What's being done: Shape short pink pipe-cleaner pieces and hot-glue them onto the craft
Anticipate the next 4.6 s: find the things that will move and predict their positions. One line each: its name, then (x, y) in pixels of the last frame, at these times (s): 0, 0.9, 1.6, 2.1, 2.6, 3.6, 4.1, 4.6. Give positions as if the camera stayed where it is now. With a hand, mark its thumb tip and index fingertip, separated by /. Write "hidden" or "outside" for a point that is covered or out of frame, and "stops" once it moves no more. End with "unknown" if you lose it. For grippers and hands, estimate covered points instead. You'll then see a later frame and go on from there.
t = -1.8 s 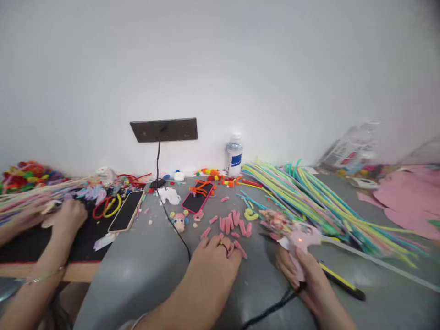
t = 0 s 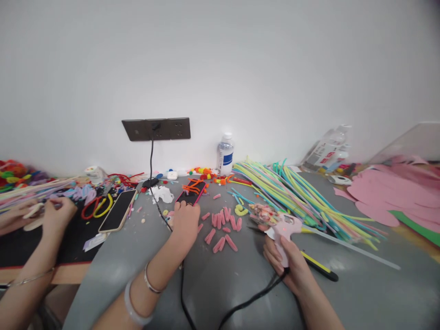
pink hot glue gun: (283, 230) (283, 230) (284, 250) (281, 250) (278, 253) (268, 247) stops
short pink pipe-cleaner piece: hidden (203, 226) (248, 266) (249, 271) (248, 282) (239, 275) (238, 273) (205, 242)
left hand: (195, 219)/(197, 213) (203, 228)/(193, 224) (252, 269)/(238, 266) (252, 275)/(244, 272) (251, 285)/(247, 285) (236, 274)/(239, 277) (238, 270)/(236, 273) (204, 242)/(202, 243)
right hand: (278, 233)/(260, 230) (279, 234)/(263, 234) (253, 265)/(250, 260) (251, 266)/(252, 262) (247, 273)/(248, 268) (241, 265)/(240, 259) (240, 267)/(243, 268) (266, 256)/(259, 275)

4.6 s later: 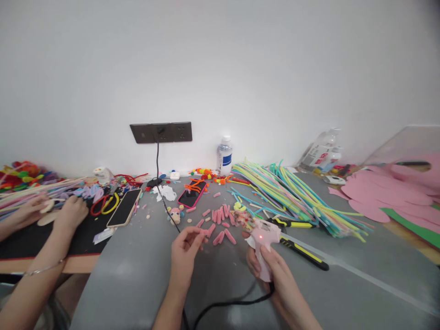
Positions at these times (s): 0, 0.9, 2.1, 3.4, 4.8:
pink hot glue gun: (264, 237) (256, 255) (256, 256) (262, 238) (270, 254)
short pink pipe-cleaner piece: (206, 232) (209, 232) (208, 231) (208, 254) (184, 244)
left hand: (205, 233)/(203, 235) (207, 235)/(207, 238) (205, 237)/(205, 240) (207, 254)/(205, 259) (182, 247)/(180, 247)
right hand: (260, 243)/(254, 261) (252, 262)/(238, 277) (252, 261)/(241, 281) (263, 237)/(253, 261) (261, 259)/(262, 274)

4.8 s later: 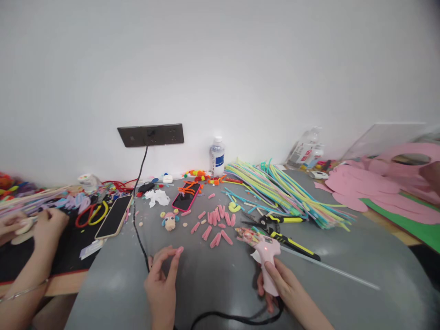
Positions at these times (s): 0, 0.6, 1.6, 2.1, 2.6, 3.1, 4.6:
pink hot glue gun: (267, 252) (265, 251) (264, 261) stops
short pink pipe-cleaner piece: (180, 250) (185, 242) (186, 245) (187, 245) (191, 244) (196, 243) (197, 245)
short pink pipe-cleaner piece: (201, 215) (201, 215) (201, 215) (201, 215) (196, 215) (195, 229) (196, 242)
left hand: (178, 254)/(176, 254) (184, 245)/(182, 246) (185, 247)/(184, 251) (185, 247)/(184, 250) (189, 244)/(189, 247) (194, 244)/(195, 244) (196, 245)/(197, 245)
right hand: (258, 259)/(260, 273) (254, 271)/(270, 264) (204, 207)/(199, 209) (203, 218)/(203, 216) (196, 215)/(199, 217) (194, 234)/(197, 227) (197, 239)/(195, 243)

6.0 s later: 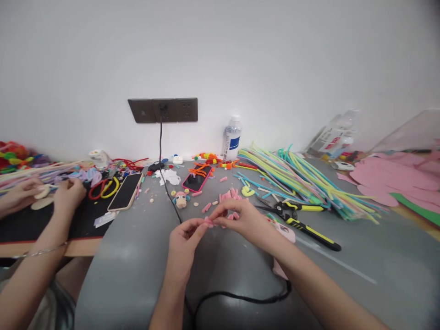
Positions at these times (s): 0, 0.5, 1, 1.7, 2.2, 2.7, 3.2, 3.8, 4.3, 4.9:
pink hot glue gun: (283, 243) (283, 243) (293, 238) (286, 231) (260, 233) (261, 233) (264, 234) (299, 233) (290, 241) (279, 246)
short pink pipe-cleaner piece: (208, 224) (208, 223) (205, 223) (208, 224) (208, 228) (208, 229) (208, 228) (201, 224) (199, 220) (196, 216)
short pink pipe-cleaner piece: (208, 221) (208, 220) (206, 221) (209, 222) (208, 226) (208, 227) (209, 226) (202, 221) (199, 218) (197, 214)
left hand: (208, 223)/(210, 224) (205, 223)/(205, 224) (203, 224)/(202, 224) (204, 223)/(204, 226) (206, 227)/(206, 232) (207, 227)/(206, 232) (204, 226)/(204, 231) (198, 223)/(198, 225) (196, 220)/(197, 221) (194, 217)/(194, 218)
right hand: (213, 219)/(210, 222) (285, 255)/(295, 271) (278, 248)/(285, 253) (266, 249)/(267, 265) (250, 248)/(243, 262) (250, 248)/(247, 264) (253, 247)/(257, 271) (288, 239)/(290, 275) (275, 246)/(283, 265) (233, 192)/(235, 198)

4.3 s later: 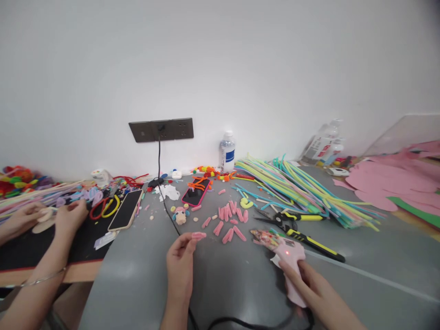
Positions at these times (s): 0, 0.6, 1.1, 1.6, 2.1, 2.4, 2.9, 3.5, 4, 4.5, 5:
pink hot glue gun: (289, 256) (276, 262) stops
short pink pipe-cleaner piece: (199, 237) (196, 233) (195, 234) (196, 233) (204, 231) stops
short pink pipe-cleaner piece: (199, 235) (197, 231) (196, 232) (197, 231) (205, 228) stops
short pink pipe-cleaner piece: (196, 208) (196, 208) (196, 208) (198, 211) (208, 224) (207, 225) stops
left hand: (196, 237)/(197, 238) (194, 234)/(195, 235) (192, 235)/(194, 235) (194, 234)/(196, 234) (204, 232)/(205, 232) stops
right hand: (277, 261)/(288, 282) (231, 206)/(233, 212) (197, 206)/(196, 207) (198, 213)/(199, 212) (208, 223)/(211, 226) (208, 226)/(211, 227) (210, 227)/(212, 229) stops

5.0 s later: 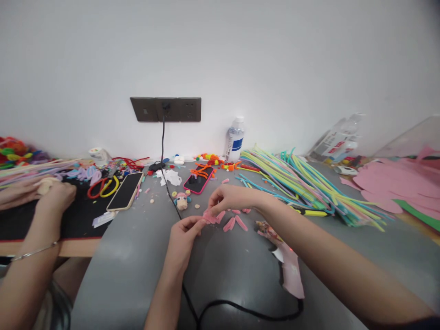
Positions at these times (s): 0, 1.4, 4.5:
short pink pipe-cleaner piece: (208, 219) (206, 227) (212, 241)
short pink pipe-cleaner piece: (209, 217) (207, 224) (213, 238)
short pink pipe-cleaner piece: (210, 214) (208, 221) (214, 235)
left hand: (208, 221)/(207, 221) (203, 226)/(202, 228) (204, 239)/(203, 245)
right hand: (211, 216)/(214, 219) (217, 198)/(219, 201) unknown

